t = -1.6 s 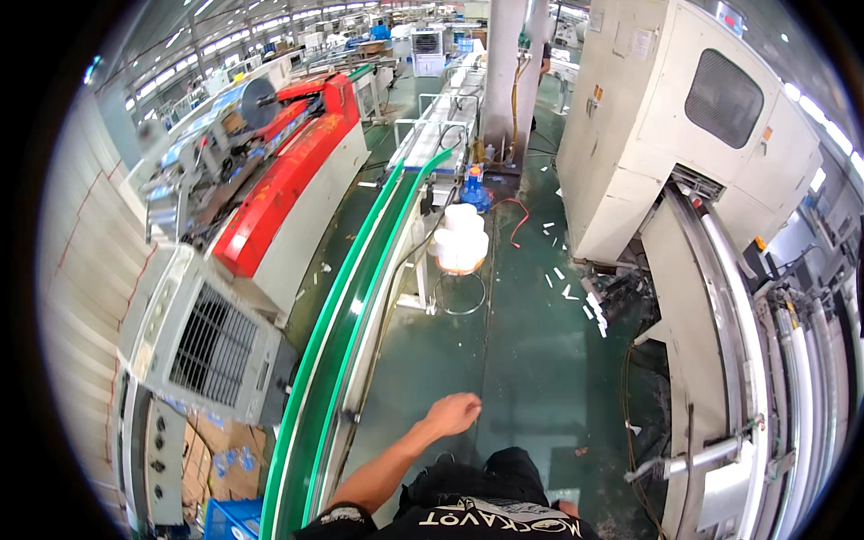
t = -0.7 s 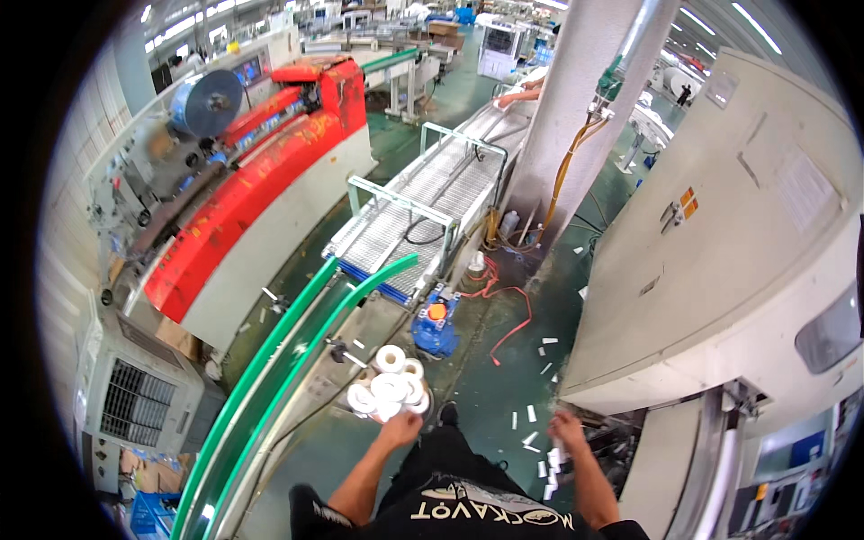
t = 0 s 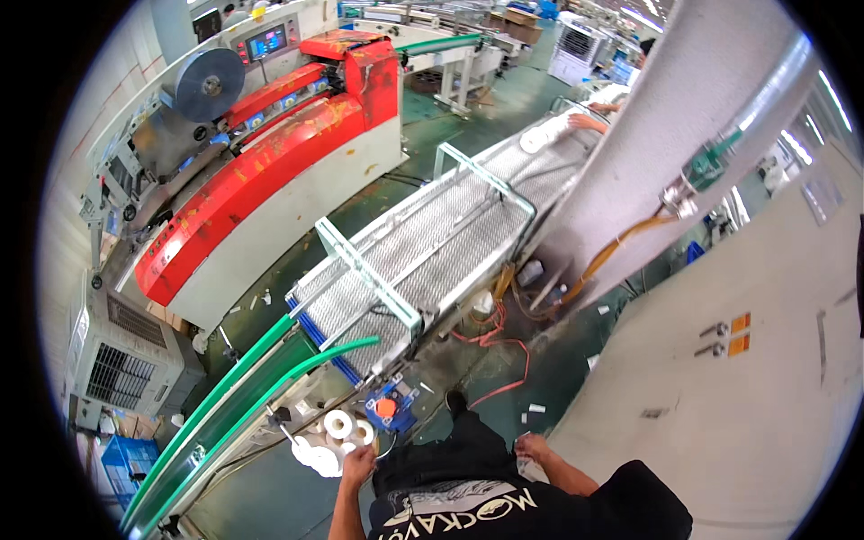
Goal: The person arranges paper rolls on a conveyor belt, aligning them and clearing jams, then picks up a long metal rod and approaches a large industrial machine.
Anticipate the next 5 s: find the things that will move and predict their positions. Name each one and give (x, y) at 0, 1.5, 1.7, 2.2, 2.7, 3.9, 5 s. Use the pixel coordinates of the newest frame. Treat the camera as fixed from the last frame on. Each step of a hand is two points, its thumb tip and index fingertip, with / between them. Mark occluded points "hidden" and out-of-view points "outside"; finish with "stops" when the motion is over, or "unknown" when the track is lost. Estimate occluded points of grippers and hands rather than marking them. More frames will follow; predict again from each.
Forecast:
left hand: (373, 450)/(375, 453) (407, 471)/(407, 470) (431, 465)/(427, 466) (452, 453)/(447, 456) (447, 454)/(449, 455) (461, 509)/(463, 507) outside
right hand: (519, 444)/(517, 442) (473, 330)/(469, 331) (473, 331)/(470, 333) (470, 321)/(466, 324) (475, 330)/(472, 332) (466, 401)/(463, 395) (335, 495)/(341, 497)

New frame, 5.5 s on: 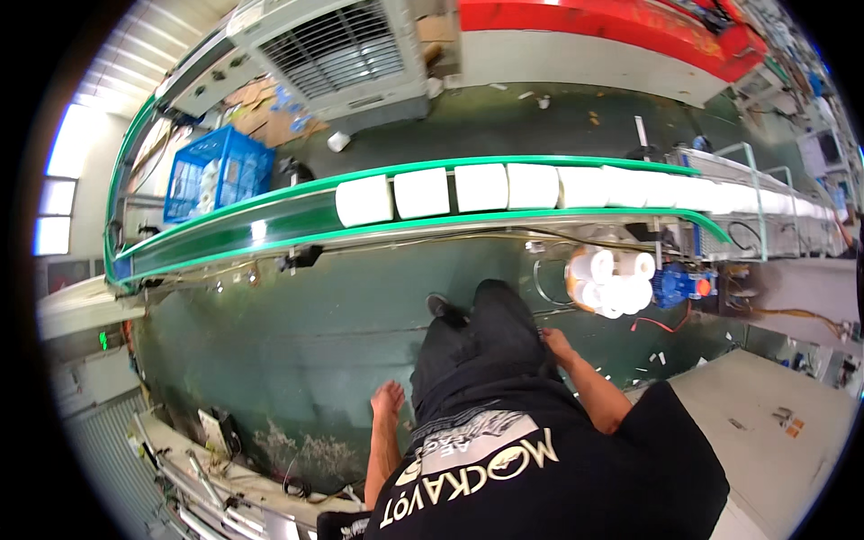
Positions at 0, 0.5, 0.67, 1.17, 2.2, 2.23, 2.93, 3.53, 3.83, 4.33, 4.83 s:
white paper roll: (481, 186) (481, 186) (481, 186) (301, 243) (299, 277) (305, 273) (335, 311) (392, 276) (409, 280) stops
left hand: (386, 383)/(391, 381) (354, 292)/(352, 287) (329, 223)/(312, 218) (274, 252)/(259, 235) (264, 278)/(252, 259) (272, 274)/(264, 257) (298, 292)/(309, 273) (306, 256)/(324, 238) (310, 260)/(330, 241) (305, 271)/(324, 244) (302, 269)/(322, 241)
right hand: (533, 335)/(527, 338) (517, 307)/(512, 307) (516, 291)/(514, 293) (492, 296)/(492, 301) (484, 291)/(484, 292) (486, 291)/(485, 292) (466, 238)/(470, 220) (325, 280)/(310, 176) (329, 284)/(303, 179) (327, 290)/(299, 188) (324, 283)/(293, 184)

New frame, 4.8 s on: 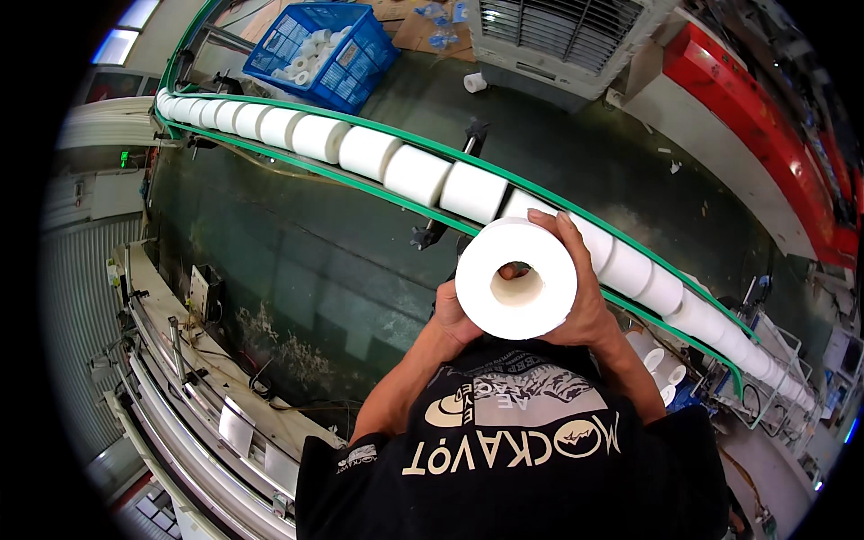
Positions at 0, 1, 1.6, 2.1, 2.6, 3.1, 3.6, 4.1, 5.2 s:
white paper roll: (516, 279) (572, 207) (565, 225) (558, 222) (554, 211) (572, 201) (544, 238) (534, 237) (614, 289)
white paper roll: hidden hidden hidden hidden hidden hidden (762, 351) (762, 351) (655, 296)
left hand: (467, 267)/(504, 249) (506, 286)/(486, 227) (544, 289)/(515, 196) (542, 281)/(510, 191) (544, 276)/(535, 218) (558, 280)/(533, 211) (480, 212)/(530, 200) (464, 211)/(522, 199) (610, 284)/(602, 281)
right hand: (509, 322)/(556, 212) (628, 200)/(575, 179) (614, 209)/(550, 193) (613, 210)/(552, 192) (611, 203)/(551, 181) (618, 207)/(570, 184) (517, 272)/(625, 201) (514, 270)/(610, 197) (650, 297)/(686, 289)

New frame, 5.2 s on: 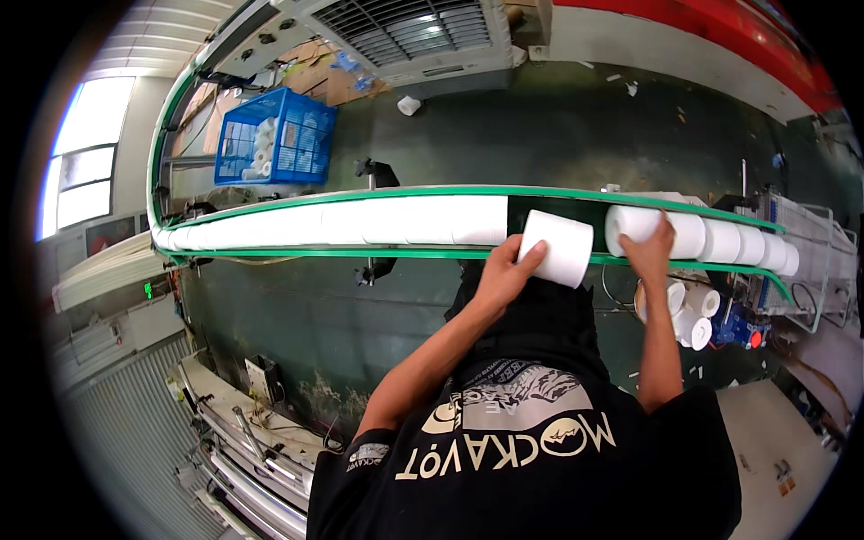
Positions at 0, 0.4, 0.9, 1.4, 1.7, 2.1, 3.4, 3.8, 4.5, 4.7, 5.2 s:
white paper roll: (555, 248) (556, 223) (486, 221) (419, 219) (460, 218) (405, 212) hidden hidden hidden hidden hidden
white paper roll: (636, 232) (629, 227) (607, 218) (598, 224) (599, 224) (605, 223) (587, 223) (582, 234) (462, 274) (390, 340) (363, 378)
left hand: (542, 246)/(542, 245) (536, 238)/(507, 212) (525, 244)/(509, 216) (438, 243)/(418, 209) (468, 236)/(448, 199) (386, 220)/(371, 202) (546, 286)/(546, 264) (543, 294)/(537, 279) (508, 265)/(489, 253) (454, 288)/(418, 282) (385, 323)/(405, 278)
right hand: (625, 236)/(664, 210) (651, 243)/(657, 207) (641, 236)/(632, 185) (630, 241)/(622, 197) (630, 240)/(625, 195) (617, 245)/(618, 198) (601, 250)/(589, 176) unknown

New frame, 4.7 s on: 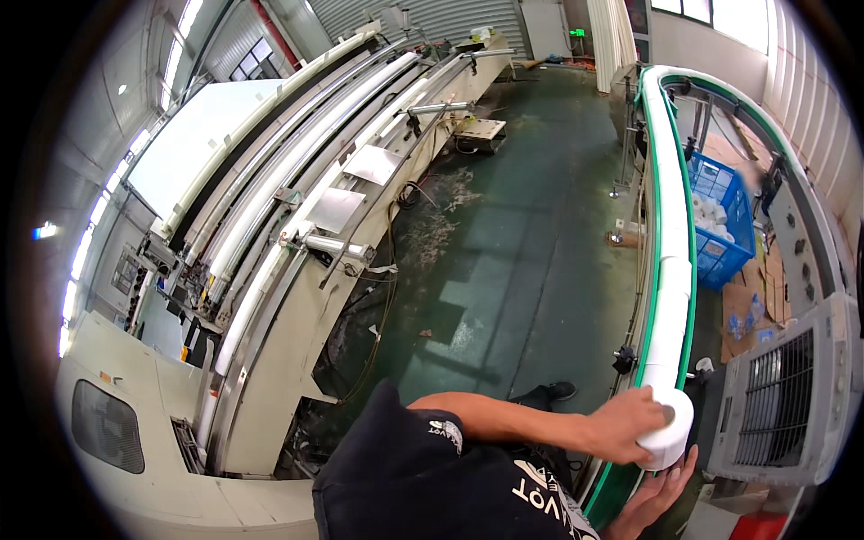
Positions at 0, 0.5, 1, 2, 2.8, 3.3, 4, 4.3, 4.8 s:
white paper roll: (664, 428) (662, 413) (688, 404) (679, 441) (648, 424) (716, 398) stops
white paper roll: hidden hidden hidden outside outside (644, 533) (653, 517) (662, 485) (660, 481)
left hand: (648, 454)/(660, 427) (640, 390)/(655, 405) (627, 368)/(654, 386) (642, 390)/(628, 404) (654, 403)/(641, 396) (592, 525)/(668, 508) (603, 522)/(672, 482) (667, 449)/(659, 459) (646, 423)/(655, 467)
right hand: (682, 470)/(694, 446) (644, 446)/(708, 430) (617, 425)/(719, 411) (611, 447)/(707, 451) (590, 539)/outside outside/(647, 539) outside/(657, 526) (603, 526)/(666, 528) (624, 480)/(696, 504)

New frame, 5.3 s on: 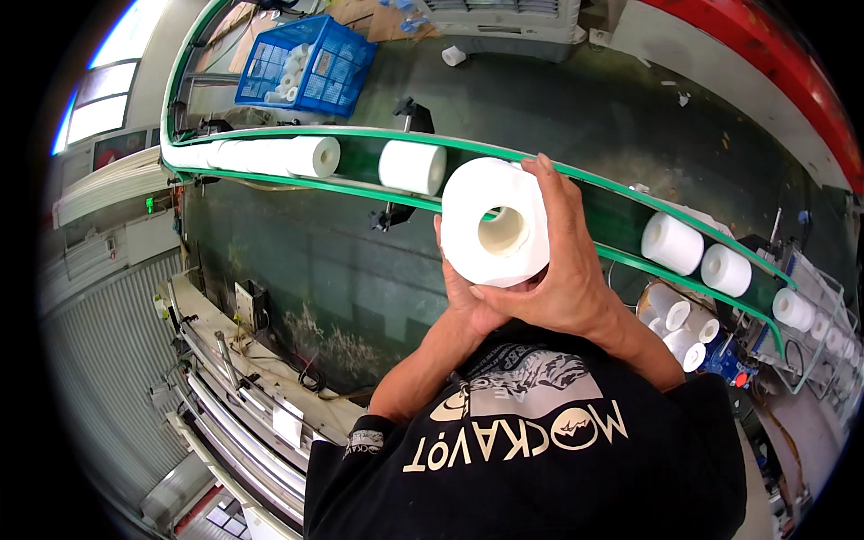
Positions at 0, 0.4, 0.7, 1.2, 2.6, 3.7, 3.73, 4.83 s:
white paper roll: (495, 223) (535, 210) (684, 243) (634, 229) hidden hidden hidden hidden
white paper roll: (794, 309) (794, 309) (794, 309) (747, 272) (784, 435) (739, 382) (733, 380) (653, 301)
left hand: (426, 226)/(495, 196) (454, 216)/(513, 197) (508, 231)/(527, 225) (569, 259)/(575, 242) (610, 299)/(575, 224) (507, 226)/(553, 201) (505, 225)/(553, 202) (473, 224)/(519, 203)
right hand: (487, 282)/(541, 156) (542, 270)/(609, 172) (701, 265)/(695, 230) (700, 252)/(713, 250) (671, 229)/(635, 207) (573, 307)/(657, 191) (571, 309)/(652, 192) (551, 312)/(613, 210)

